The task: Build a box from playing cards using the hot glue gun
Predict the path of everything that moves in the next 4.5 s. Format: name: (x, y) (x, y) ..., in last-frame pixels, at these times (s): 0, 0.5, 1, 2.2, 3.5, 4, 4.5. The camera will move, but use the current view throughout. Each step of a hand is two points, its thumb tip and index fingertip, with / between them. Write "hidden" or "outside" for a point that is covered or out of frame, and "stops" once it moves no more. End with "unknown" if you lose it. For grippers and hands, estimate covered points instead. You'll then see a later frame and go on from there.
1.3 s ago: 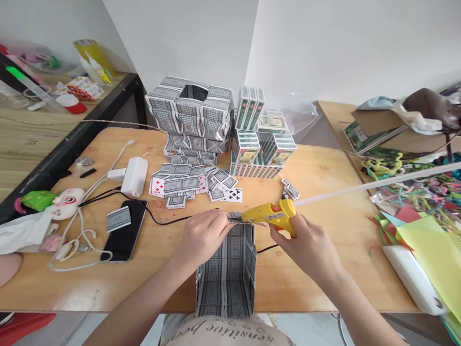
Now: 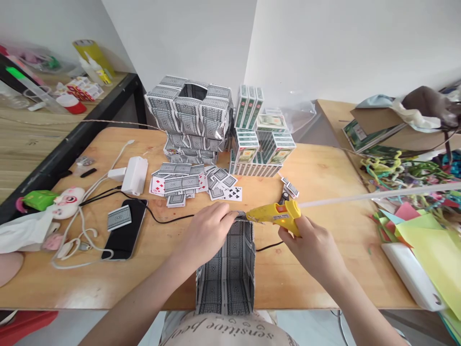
yellow hot glue gun: (278, 213) (280, 213) (282, 214) (284, 215) (286, 221) (291, 225) (293, 225)
open tray-shaped box of playing cards: (225, 268) (226, 268) (226, 268) (226, 266) (230, 267) (235, 268) (235, 268)
left hand: (233, 220)/(237, 216) (231, 220)/(233, 222) (230, 220)/(231, 223) (230, 220)/(235, 219) (224, 219)/(233, 216) (220, 221)/(233, 216) (220, 221)/(234, 216)
right hand: (287, 226)/(293, 235) (287, 227)/(293, 233) (292, 228)/(301, 239) (289, 231)/(302, 242) (271, 231)/(289, 247) (279, 238)/(288, 251) (280, 238)/(290, 252)

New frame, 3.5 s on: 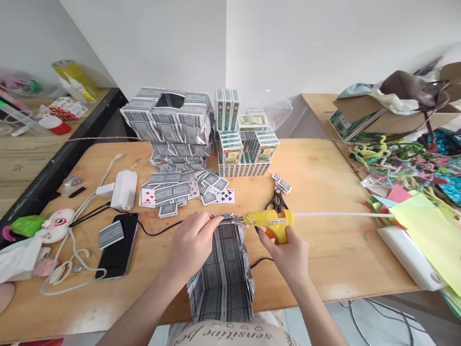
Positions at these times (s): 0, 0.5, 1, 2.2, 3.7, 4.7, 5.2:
yellow hot glue gun: (272, 220) (276, 223) (278, 223) (276, 209) (312, 207) stops
open tray-shaped box of playing cards: (221, 273) (225, 274) (226, 274) (228, 270) stops
left hand: (213, 225)/(223, 220) (208, 227)/(221, 220) (208, 227)/(221, 220) (212, 223)/(222, 217) (221, 219)/(230, 217) (223, 218)/(229, 220) (228, 218)/(233, 221)
right hand: (262, 231)/(281, 245) (270, 237)/(280, 249) (272, 237)/(282, 250) (274, 216)/(283, 218) (262, 224)/(264, 202) (244, 217)/(237, 221) (247, 217)/(239, 211)

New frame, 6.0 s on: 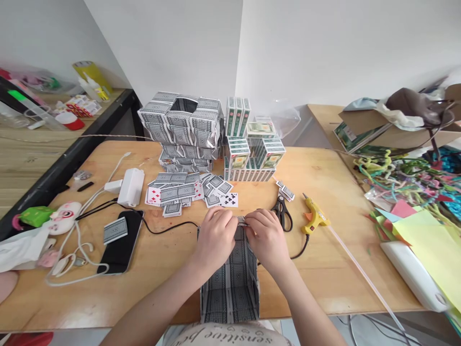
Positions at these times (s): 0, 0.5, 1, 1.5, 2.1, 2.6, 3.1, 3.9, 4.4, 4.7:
open tray-shaped box of playing cards: (230, 275) (229, 276) (229, 276) (232, 263) (232, 261) (232, 260) (231, 259) (240, 244) (236, 222) (233, 221)
left hand: (231, 224)/(236, 230) (230, 224)/(239, 228) (229, 222)/(233, 230) (228, 216)/(230, 218) (224, 218)/(229, 212) (220, 214)/(228, 212) (222, 214)/(232, 210) (226, 225)/(240, 227) (212, 229)/(235, 207) (227, 237)/(231, 213)
right hand: (249, 223)/(243, 227) (249, 224)/(241, 227) (246, 224)/(240, 228) (249, 218)/(244, 217) (243, 216)/(240, 214) (237, 214)/(231, 215) (235, 213)/(230, 211) (256, 265)/(244, 216) (239, 243)/(254, 208) (235, 245)/(251, 211)

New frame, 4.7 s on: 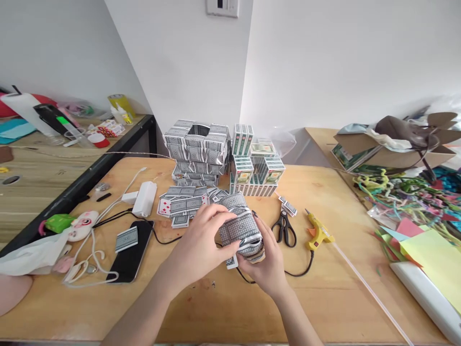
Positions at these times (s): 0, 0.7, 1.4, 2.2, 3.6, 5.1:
left hand: (234, 241)/(238, 220) (230, 242)/(234, 230) (232, 240)/(235, 238) (240, 239)/(243, 225) (242, 234)/(236, 244) (207, 228)/(205, 220)
right hand: (241, 254)/(256, 220) (238, 255)/(251, 224) (239, 256)/(251, 225) (242, 254)/(255, 223) (243, 258)/(256, 226) (265, 231)/(257, 225)

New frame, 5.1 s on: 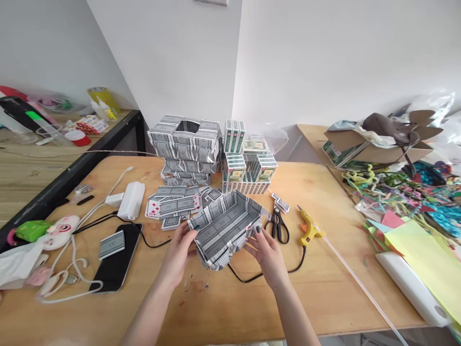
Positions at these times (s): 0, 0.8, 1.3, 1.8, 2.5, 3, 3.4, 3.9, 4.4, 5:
open tray-shaped box of playing cards: (225, 228) (234, 242) (233, 240) (233, 241) (234, 247) stops
left hand: (199, 230)/(196, 221) (216, 210)/(223, 200) (218, 205)/(224, 204) (218, 206)/(222, 210) (215, 213)/(218, 215) (217, 213)/(214, 220) (216, 213)/(221, 216) (215, 216)/(220, 214) (215, 211)/(220, 213) (222, 207)/(224, 205)
right hand: (258, 231)/(251, 223) (245, 219)/(229, 208) (236, 212)/(232, 212) (235, 214)/(232, 213) (232, 218)/(226, 217) stops

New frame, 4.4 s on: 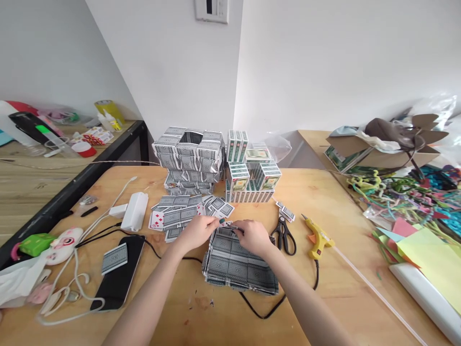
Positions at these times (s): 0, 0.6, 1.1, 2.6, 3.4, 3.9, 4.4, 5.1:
open tray-shaped box of playing cards: (240, 260) (241, 262) (246, 272) stops
seven of clubs playing card: hidden hidden (224, 227) (227, 219) (245, 222) (239, 229) (247, 238) (245, 237)
left hand: (220, 222)/(225, 224) (226, 217)/(228, 215) (219, 213)/(226, 214) (223, 219)/(217, 224) (243, 249)/(242, 203) (237, 230)/(237, 216) (246, 237)/(245, 232) (243, 237)/(242, 219)
right hand: (236, 231)/(232, 228) (237, 231)/(231, 228) (243, 236)/(235, 235) (242, 241)/(235, 239) (253, 221)/(248, 211) (245, 248)/(244, 225) (254, 236)/(251, 237) (250, 235)/(248, 236)

